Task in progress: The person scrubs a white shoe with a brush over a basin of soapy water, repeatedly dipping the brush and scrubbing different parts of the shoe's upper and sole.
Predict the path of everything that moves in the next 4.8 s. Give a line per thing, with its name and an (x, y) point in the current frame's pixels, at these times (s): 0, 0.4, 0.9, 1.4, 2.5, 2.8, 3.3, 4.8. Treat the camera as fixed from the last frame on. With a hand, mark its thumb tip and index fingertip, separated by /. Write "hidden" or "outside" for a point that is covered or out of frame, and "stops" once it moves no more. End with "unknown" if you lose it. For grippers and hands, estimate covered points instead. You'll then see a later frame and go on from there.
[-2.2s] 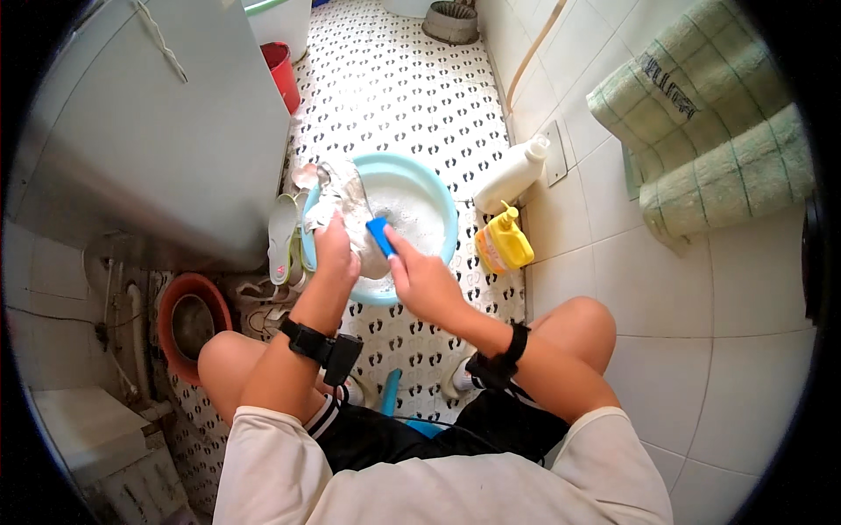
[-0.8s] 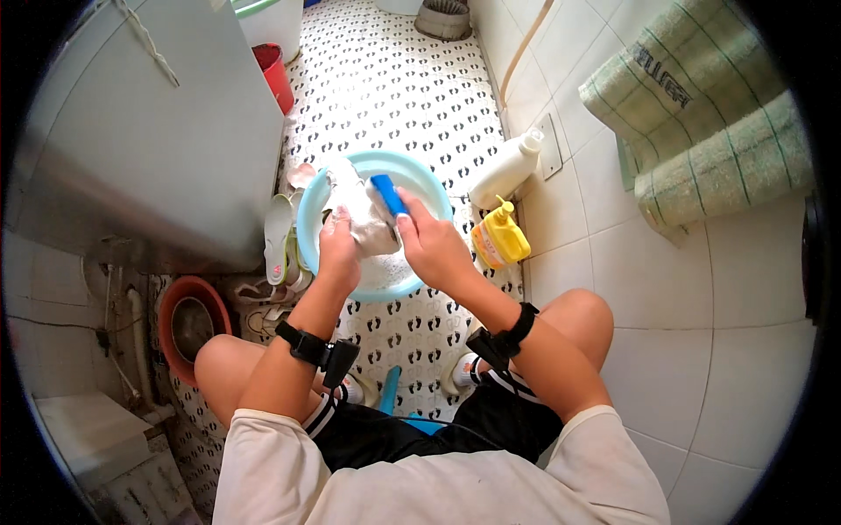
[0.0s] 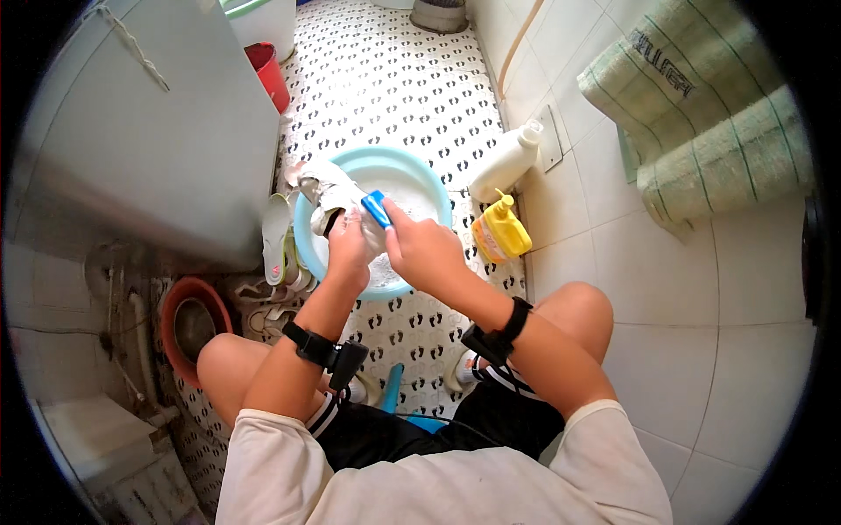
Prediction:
white shoe: (339, 198) (341, 194) (337, 198) (339, 197) (349, 209) (362, 212) (373, 212) (390, 228)
blue scrub brush: (378, 213) (355, 216) (354, 231) (355, 237) (391, 207) (397, 210) (394, 210) (434, 175)
left hand: (350, 202)/(363, 197) (332, 191)/(349, 185) (315, 195)/(331, 187) (314, 194)/(332, 182) (331, 199)/(341, 191) (343, 200)/(354, 194) (359, 200)/(368, 195) (382, 214)/(388, 215)
right hand: (393, 233)/(389, 205) (375, 242)/(368, 204) (375, 254)/(363, 215) (379, 260)/(365, 219) (405, 229)/(400, 200) (413, 222)/(406, 199) (405, 217)/(402, 198) (436, 185)/(434, 168)

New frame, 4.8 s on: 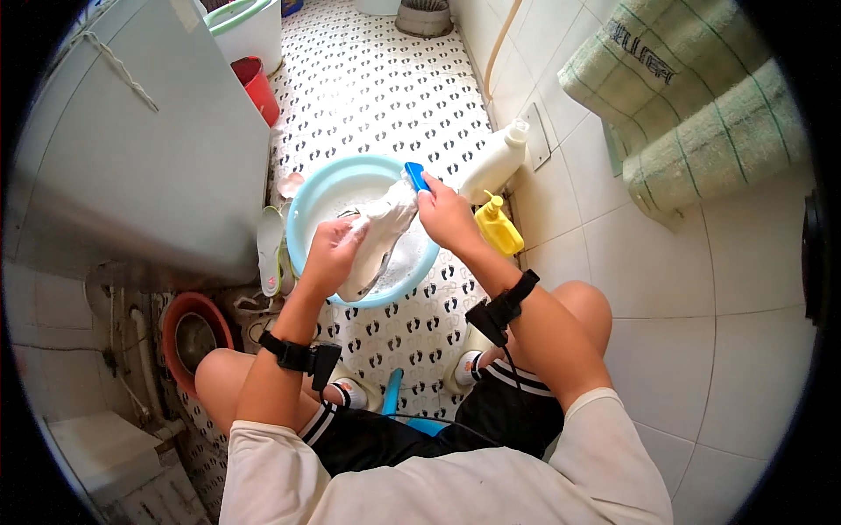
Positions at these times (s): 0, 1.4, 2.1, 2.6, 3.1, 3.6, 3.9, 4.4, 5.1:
white shoe: (377, 236) (341, 217) (344, 223) (358, 223) (356, 208) (359, 212) (365, 221) (346, 216) (356, 208)
blue scrub brush: (419, 181) (370, 234) (372, 225) (387, 188) (378, 184) (376, 179) (382, 176) (366, 212) (354, 202)
left hand: (368, 222)/(375, 223) (338, 207)/(346, 205) (333, 208)/(339, 203) (334, 194)/(347, 194) (331, 188)/(344, 189) (344, 189)/(358, 190) (351, 194)/(365, 197) (328, 192)/(346, 194) (320, 193)/(344, 183)
right hand: (420, 191)/(419, 174) (384, 238)/(382, 218) (382, 240)/(382, 215) (366, 236)/(380, 213) (396, 202)/(389, 170) (391, 203)/(387, 162) (397, 194)/(393, 162) (381, 236)/(379, 192) (375, 226)/(365, 183)

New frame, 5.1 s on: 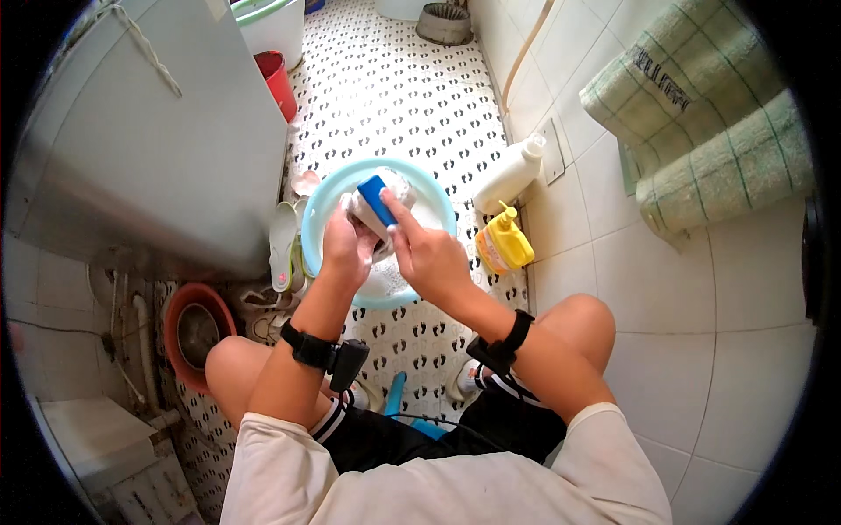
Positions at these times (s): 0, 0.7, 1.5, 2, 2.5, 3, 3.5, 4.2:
white shoe: (377, 210) (375, 202) (381, 199) (364, 203) (382, 209) (389, 217) (369, 216) (360, 223)
blue scrub brush: (378, 203) (369, 227) (365, 215) (395, 196) (423, 179) (408, 171) (387, 214) (389, 221)
left hand: (342, 192)/(366, 184) (334, 192)/(360, 183) (337, 192)/(366, 183) (323, 187)/(348, 176) (380, 197)/(384, 183) (379, 193)/(383, 190) (344, 184)/(356, 177) (315, 187)/(331, 180)
right hand: (397, 229)/(390, 185) (384, 256)/(380, 211) (384, 243)/(376, 201) (408, 219)/(413, 185) (401, 214)/(409, 213) (422, 200)/(422, 156) (404, 245)/(401, 195) (409, 249)/(399, 205)

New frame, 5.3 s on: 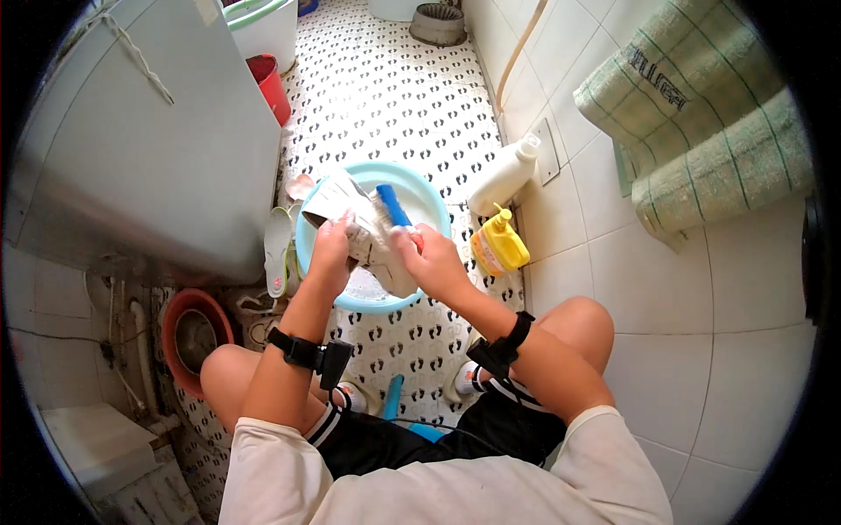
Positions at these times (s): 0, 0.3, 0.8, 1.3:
white shoe: (364, 231) (382, 239) (379, 250) (389, 257)
blue scrub brush: (394, 210) (394, 188) (384, 213) (390, 202)
left hand: (350, 205)/(360, 208) (371, 217)/(380, 217) (372, 224)/(382, 225) (377, 228)/(386, 227)
right hand: (394, 239)/(403, 225) (404, 214)/(404, 180) (397, 237)/(393, 202) (402, 226)/(401, 188)

